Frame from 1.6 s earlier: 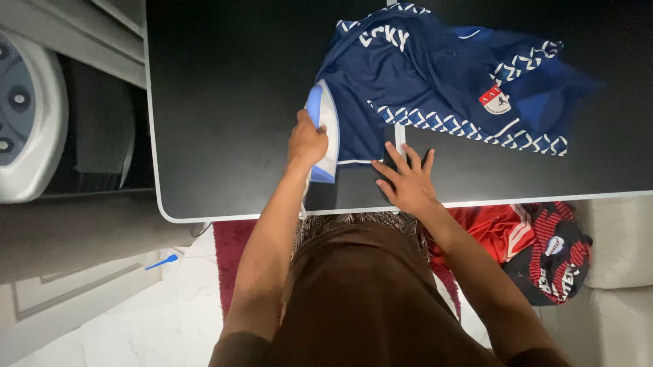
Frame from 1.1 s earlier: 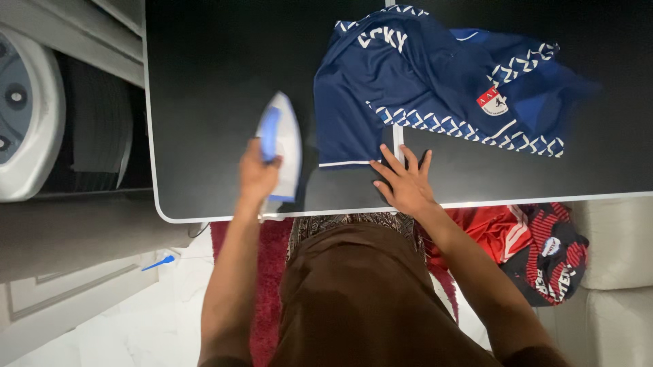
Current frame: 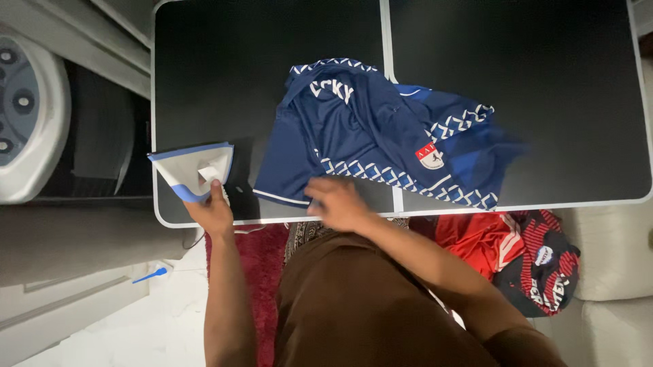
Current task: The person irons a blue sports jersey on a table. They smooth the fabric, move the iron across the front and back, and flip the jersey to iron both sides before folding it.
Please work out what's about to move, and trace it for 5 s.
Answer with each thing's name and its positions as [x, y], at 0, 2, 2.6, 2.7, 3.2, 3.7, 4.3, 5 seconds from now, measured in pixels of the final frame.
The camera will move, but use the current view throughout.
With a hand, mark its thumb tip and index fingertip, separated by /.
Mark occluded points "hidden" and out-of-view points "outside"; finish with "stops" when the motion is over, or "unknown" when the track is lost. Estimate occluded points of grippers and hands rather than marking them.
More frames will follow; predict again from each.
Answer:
white and blue iron: [196, 171] [196, 210] stops
blue number 6 jersey: [377, 135] [337, 88] [341, 108] [341, 109] [346, 103] [358, 118] [351, 133] [351, 135]
left hand: [215, 182]/[195, 176] [93, 31]/outside [257, 161]/[239, 145] [263, 157]/[250, 146] [240, 136]/[255, 126] [289, 193]/[287, 192] [269, 197]/[256, 179] [304, 120]/[290, 96]
right hand: [310, 210]/[307, 191] outside [433, 172]/[450, 163] [427, 188]/[443, 179] [455, 169]/[456, 166] [453, 181]/[441, 179] [450, 195]/[457, 196] [418, 116]/[426, 92]

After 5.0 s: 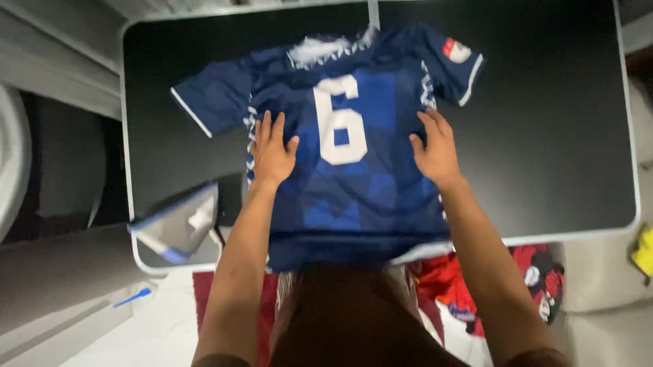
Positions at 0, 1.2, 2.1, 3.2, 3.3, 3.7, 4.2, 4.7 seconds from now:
white and blue iron: [180, 223] [180, 223] [180, 223] [180, 223] [180, 223] [194, 235] [181, 226] [163, 276]
blue number 6 jersey: [345, 153] [332, 108] [341, 121] [347, 127] [348, 129] [336, 134] stops
left hand: [297, 138]/[283, 114] [268, 241]/[265, 212] [257, 231]/[249, 222] [252, 244]/[251, 232] [254, 250]/[250, 238] [221, 240]/[197, 227] [209, 229]/[202, 228] [197, 271]/[183, 268]
right hand: [412, 136]/[420, 113] [441, 188]/[438, 172] [441, 211]/[446, 205] [467, 227]/[463, 221] [468, 233]/[461, 225] [411, 216]/[415, 204] [314, 248]/[307, 229] [264, 253]/[248, 248]

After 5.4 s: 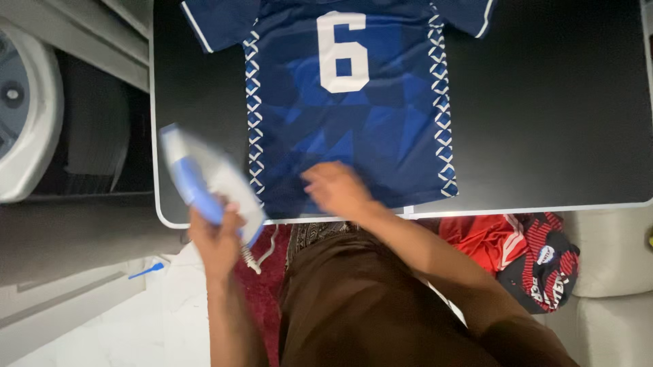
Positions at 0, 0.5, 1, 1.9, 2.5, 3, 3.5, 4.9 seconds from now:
white and blue iron: [211, 189] [298, 150] [291, 140] [273, 116] [270, 132] [271, 148] [272, 123] [251, 164]
left hand: [231, 205]/[220, 198] [304, 139]/[290, 136] [291, 139]/[270, 105] [270, 113]/[248, 75] [267, 133]/[248, 96] [266, 154]/[250, 117] [268, 123]/[249, 84] [247, 167]/[230, 131]
right hand: [310, 189]/[305, 175] [428, 173]/[444, 147] [433, 176]/[443, 152] [451, 180]/[446, 155] [452, 177]/[447, 153] [452, 178]/[447, 154] [452, 181]/[447, 158] [439, 172]/[446, 157]

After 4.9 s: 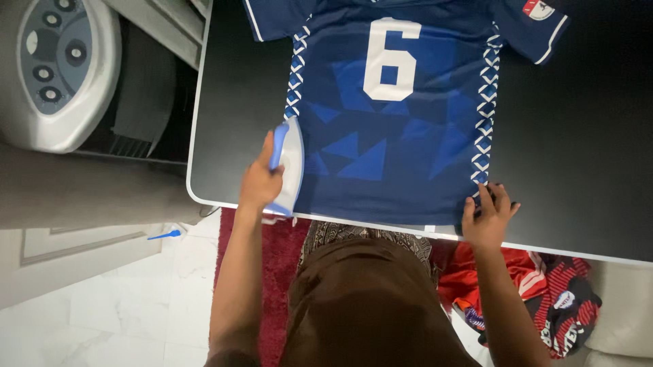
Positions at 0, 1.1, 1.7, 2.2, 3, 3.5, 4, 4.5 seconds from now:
white and blue iron: [285, 166] [301, 153] [324, 149] [335, 149] [358, 160] [379, 156] [397, 156] [413, 159]
left hand: [280, 168]/[269, 131] [297, 154]/[285, 116] [321, 148]/[308, 111] [333, 147]/[318, 110] [359, 162]/[348, 122] [383, 158]/[373, 118] [401, 159]/[392, 119] [422, 161]/[413, 121]
right hand: [469, 200]/[479, 186] [470, 202]/[480, 188] [474, 200]/[482, 187] [475, 198]/[484, 184] [479, 197]/[485, 184] [484, 203]/[487, 184] stops

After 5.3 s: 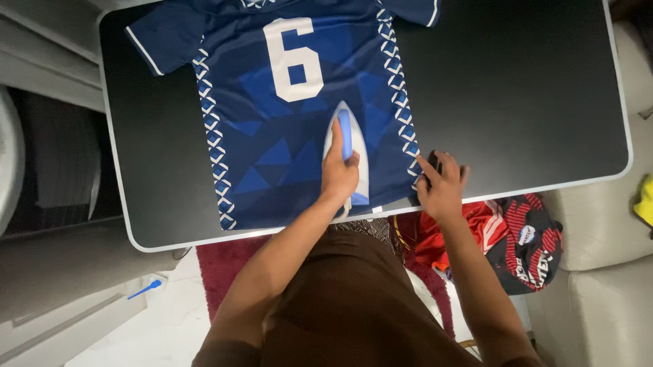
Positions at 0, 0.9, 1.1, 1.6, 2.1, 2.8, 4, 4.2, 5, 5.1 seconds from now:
white and blue iron: [347, 155] [342, 152] [333, 154] [317, 151] [304, 156] [275, 168] [235, 144] [227, 130] [216, 154] [215, 171]
left hand: [355, 154]/[333, 117] [348, 153]/[322, 117] [340, 158]/[314, 119] [324, 150]/[295, 114] [311, 157]/[290, 118] [281, 168]/[255, 132] [236, 144]/[203, 111] [225, 127]/[190, 92] [215, 155]/[185, 119] [214, 171]/[183, 133]
right hand: [422, 180]/[420, 160] [424, 179]/[419, 160] [425, 178]/[420, 158] [422, 180]/[418, 160] [423, 183]/[418, 161] [357, 196]/[362, 167] [356, 199]/[362, 171] stops

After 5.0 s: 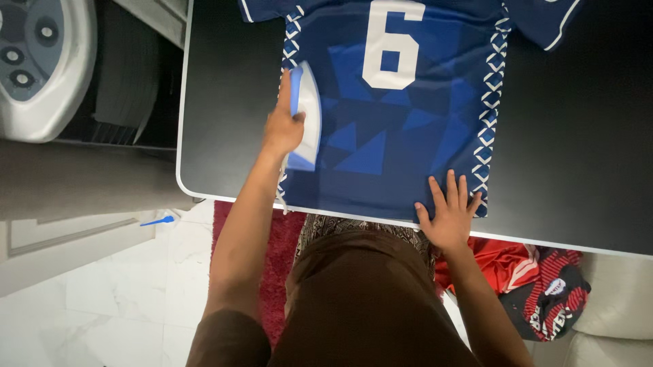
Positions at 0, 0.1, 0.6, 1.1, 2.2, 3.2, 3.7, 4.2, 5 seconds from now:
white and blue iron: [302, 116] [299, 134] [297, 169] [308, 180] [417, 185] [467, 194] [467, 189] [474, 163] [496, 150]
left hand: [300, 117]/[284, 71] [297, 134]/[283, 86] [296, 167]/[278, 124] [305, 184]/[291, 143] [421, 194]/[456, 164] [466, 204]/[518, 194] [476, 204]/[518, 182] [496, 168]/[497, 122] [520, 152]/[518, 106]
right hand: [418, 204]/[432, 178] [418, 204]/[432, 179] [434, 212]/[453, 188] [480, 217]/[505, 198] [501, 216]/[503, 216] [501, 215]/[509, 214] [501, 217]/[509, 213] [501, 221]/[500, 201] [501, 217]/[503, 199]

